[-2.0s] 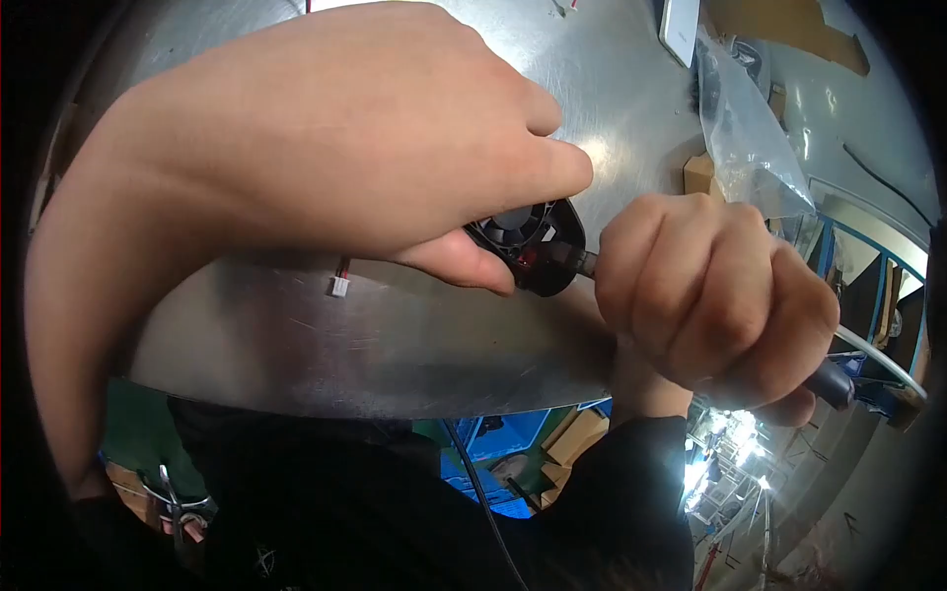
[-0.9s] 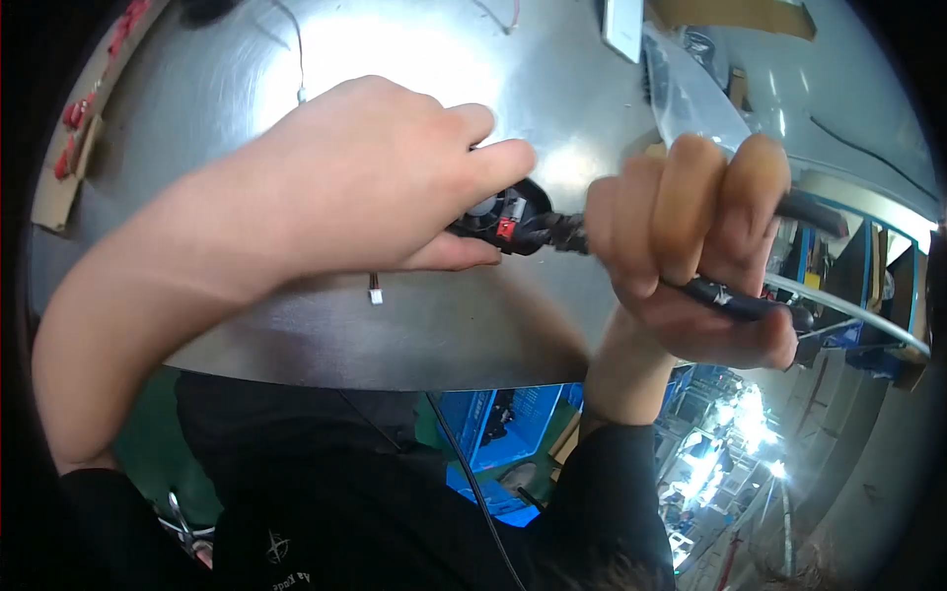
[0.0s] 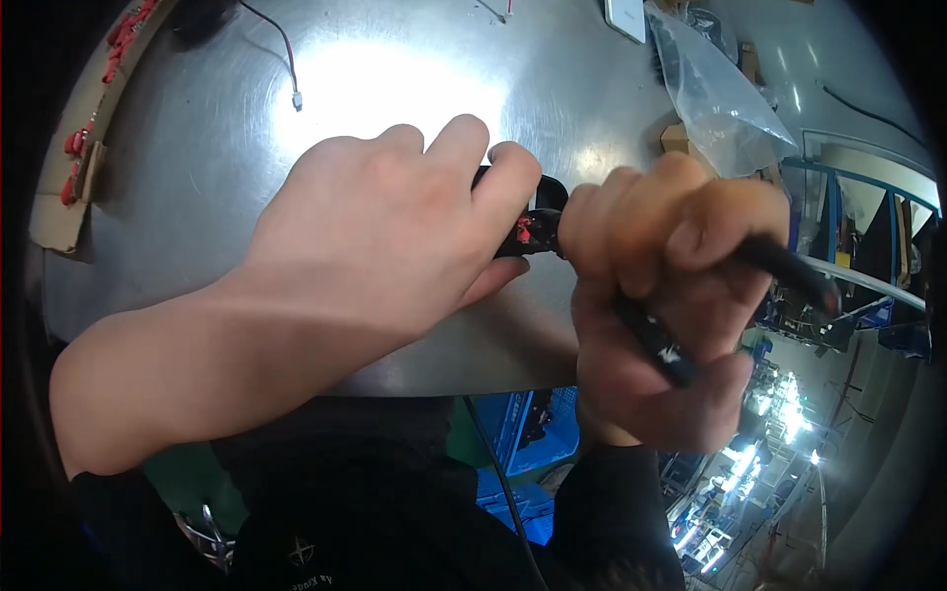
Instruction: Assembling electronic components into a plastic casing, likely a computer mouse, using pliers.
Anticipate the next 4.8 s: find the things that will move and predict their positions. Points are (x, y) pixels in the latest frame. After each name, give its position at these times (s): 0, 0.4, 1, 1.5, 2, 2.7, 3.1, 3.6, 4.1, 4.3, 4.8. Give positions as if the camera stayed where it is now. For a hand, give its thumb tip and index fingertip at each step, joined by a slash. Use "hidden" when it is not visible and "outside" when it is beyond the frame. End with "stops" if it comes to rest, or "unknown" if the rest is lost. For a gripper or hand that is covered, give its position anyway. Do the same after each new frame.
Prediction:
black-handled pliers: (644, 288) (607, 299) (708, 269) (720, 311) (716, 328) (686, 327) (705, 299) (711, 294) (698, 295) (680, 280) (656, 289)
black oval casing with fan: (506, 211) (513, 205) (466, 205) (454, 208) (463, 212) (470, 219) (471, 216) (460, 239) (465, 252) (472, 248) (478, 250)
left hand: (462, 264)/(493, 169) (473, 253)/(469, 172) (446, 245)/(466, 166) (441, 253)/(457, 173) (431, 253)/(456, 182) (429, 262)/(461, 172) (476, 263)/(464, 173) (428, 286)/(466, 188) (457, 294)/(458, 221) (441, 286)/(469, 212) (446, 297)/(473, 198)
right hand: (782, 387)/(693, 206) (683, 471)/(682, 300) (807, 349)/(692, 155) (817, 423)/(699, 206) (754, 497)/(704, 263) (751, 478)/(679, 269) (827, 382)/(711, 220) (857, 354)/(698, 202) (848, 364)/(645, 178) (838, 362)/(699, 189) (843, 357)/(720, 194)

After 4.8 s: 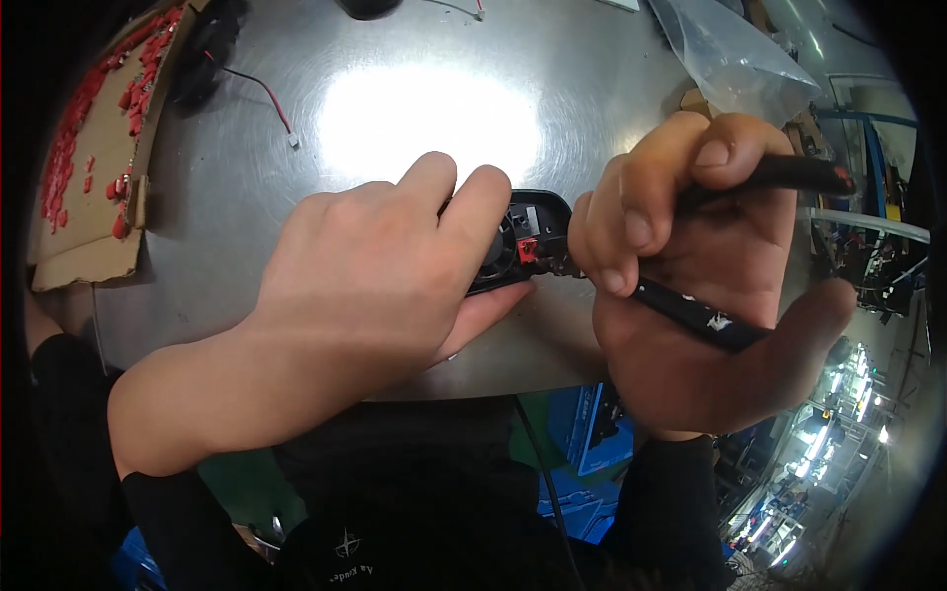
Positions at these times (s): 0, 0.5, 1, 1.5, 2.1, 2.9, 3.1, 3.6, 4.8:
black-handled pliers: (658, 259) (686, 280) (606, 260) (665, 235) (707, 259) (676, 312) (681, 290) (690, 242) (731, 284)
black oval casing with fan: (499, 245) (509, 216) hidden hidden (507, 228) (536, 235) (553, 243) (521, 245) (500, 231)
left hand: (475, 296)/(484, 195) (496, 264)/(510, 173) (489, 217)/(479, 182) (511, 247)/(506, 186) (502, 273)/(496, 178) (514, 282)/(501, 204) (523, 281)/(513, 209) (508, 290)/(498, 208) (517, 298)/(550, 194)
right hand: (893, 319)/(713, 138) (890, 307)/(660, 189) (754, 492)/(493, 331) (830, 430)/(489, 317) (871, 380)/(746, 162) (765, 480)/(703, 258) (846, 380)/(690, 197) (873, 276)/(720, 137) (832, 343)/(658, 158)

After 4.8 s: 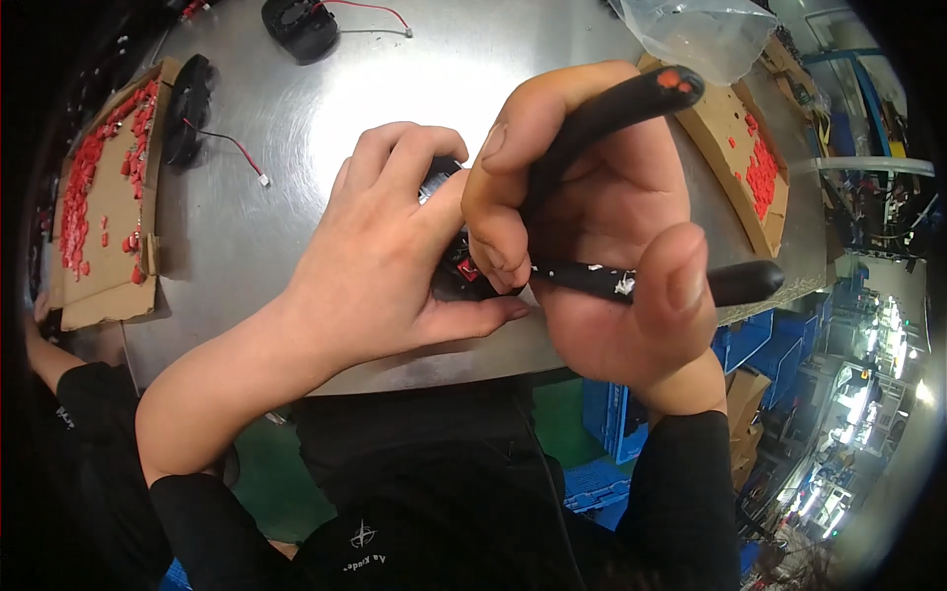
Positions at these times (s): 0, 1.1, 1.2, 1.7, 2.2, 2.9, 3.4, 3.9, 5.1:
black-handled pliers: (570, 229) (541, 197) (593, 221) (612, 248) (613, 249) (590, 231) (512, 199) (520, 156) (502, 222)
black oval casing with fan: (448, 229) (470, 294) (453, 253) (443, 220) (446, 219) (447, 222) (459, 274) (454, 222) (408, 208)
left hand: (479, 289)/(487, 186) (483, 331)/(493, 240) (492, 306)/(485, 195) (487, 283)/(466, 175) (475, 269)/(454, 173) (469, 266)/(464, 158) (478, 301)/(482, 235) (479, 278)/(447, 190) (423, 244)/(387, 179)
right hand: (733, 276)/(497, 127) (553, 236)/(427, 196) (658, 246)/(483, 149) (712, 289)/(533, 117) (709, 288)/(562, 148) (729, 256)/(577, 135) (508, 221)/(409, 186) (571, 95)/(428, 83) (632, 305)/(509, 92)

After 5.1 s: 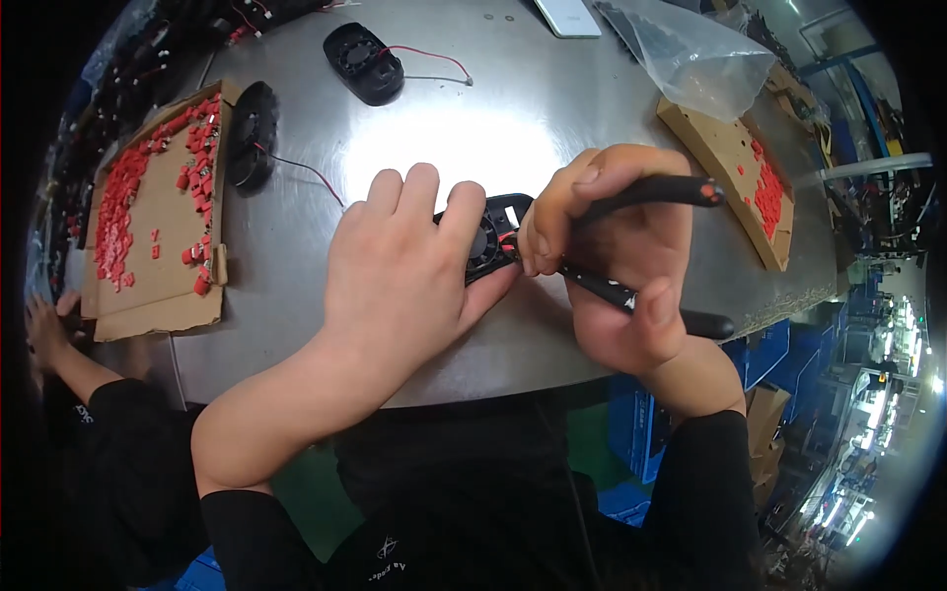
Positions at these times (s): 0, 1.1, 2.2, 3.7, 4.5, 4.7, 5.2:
black-handled pliers: (599, 251) (617, 262) (563, 109) (581, 120) stops
black oval casing with fan: (481, 239) (504, 237) (504, 251) (186, 76) hidden hidden hidden
black oval casing with fan: (363, 64) (363, 64) (363, 64) (363, 64) (397, 101) (419, 129) (485, 161)
left hand: (492, 270)/(465, 214) (509, 266)/(477, 214) (515, 284)/(486, 213) (194, 69)/(176, 63) (406, 31)/(382, 52) (387, 47)/(390, 85) (471, 86)/(466, 106)
right hand: (688, 295)/(591, 157) (680, 282)/(601, 198) (527, 135)/(578, 54) (490, 145)/(525, 88) (491, 145)/(528, 91) (479, 130)/(511, 76) (768, 118)/(769, 123)

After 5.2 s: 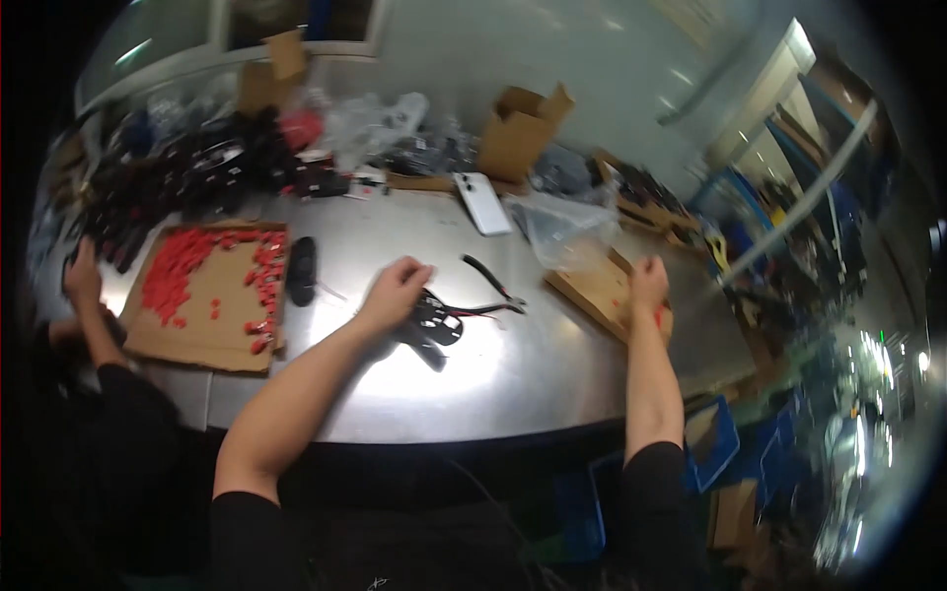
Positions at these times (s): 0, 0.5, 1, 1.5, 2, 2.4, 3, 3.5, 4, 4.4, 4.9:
black oval casing with fan: (429, 315) (431, 315) (428, 297) (428, 273) (438, 286) (421, 295) (422, 298) (424, 298) (424, 305) (425, 304) (418, 290)
small red plastic component: hidden hidden (605, 226) (470, 268) (465, 306) (434, 306) (437, 306) (432, 321) (425, 329) (425, 327) (430, 318)
left hand: (422, 271)/(419, 283) (444, 272)/(435, 276) (432, 256)/(431, 275) (415, 279)/(407, 268) (423, 294)/(427, 273) (398, 279)/(436, 311) (388, 268)/(440, 321) (393, 269)/(446, 322) (407, 273)/(450, 335) (410, 275)/(446, 335) (372, 288)/(422, 295)
right hand: (630, 255)/(633, 258) (624, 282)/(631, 280) (595, 234)/(597, 233) (481, 275)/(478, 263) (462, 290)/(452, 280) (446, 312)/(441, 298) (446, 317)/(445, 288) (443, 333)/(426, 308) (442, 344)/(421, 321) (438, 343)/(428, 320) (437, 329)/(443, 313)

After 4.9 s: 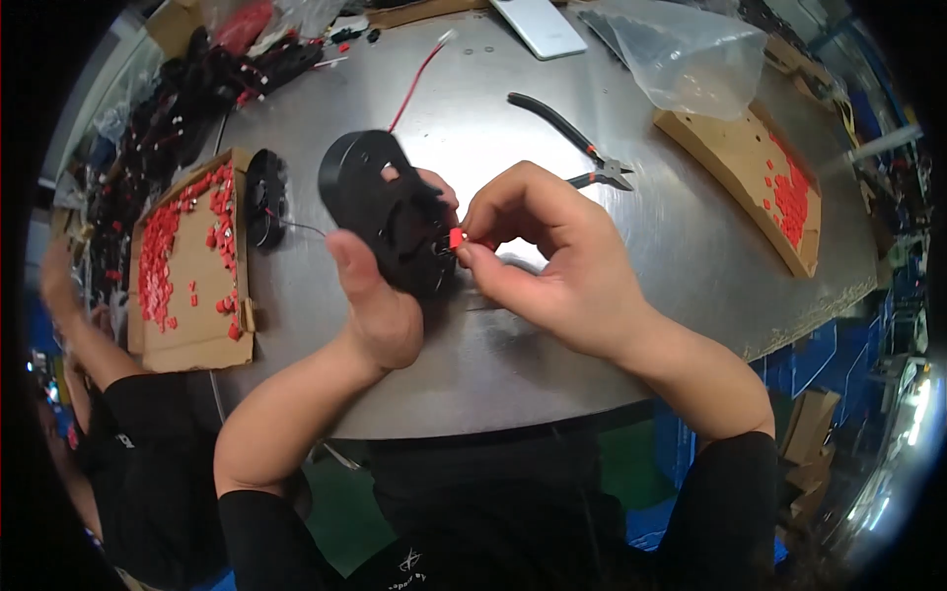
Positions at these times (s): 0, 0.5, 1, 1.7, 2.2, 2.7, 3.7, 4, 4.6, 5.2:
black oval casing with fan: (389, 214) (394, 213) (396, 221) (413, 217) (478, 253) (470, 252) (479, 269) stops
small red plastic component: (456, 238) (454, 236) (445, 246) (447, 241) hidden hidden (454, 258) (462, 255) (461, 263) (464, 253)
left hand: (300, 237)/(439, 190) (332, 246)/(425, 183) (344, 257)/(441, 197) (365, 250)/(442, 188) (511, 292)/(456, 226) (486, 287)/(457, 225) (419, 273)/(426, 232) (434, 264)/(430, 244) (436, 296)/(444, 231) (462, 313)/(466, 228)
right hand: (474, 255)/(480, 225) (469, 254)/(483, 238) (460, 270)/(472, 251) (447, 256)/(490, 238) (574, 117)/(563, 130) (472, 238)/(493, 224) (492, 259)/(495, 239) (503, 253)/(481, 219) (492, 262)/(477, 222) (506, 253)/(497, 219)

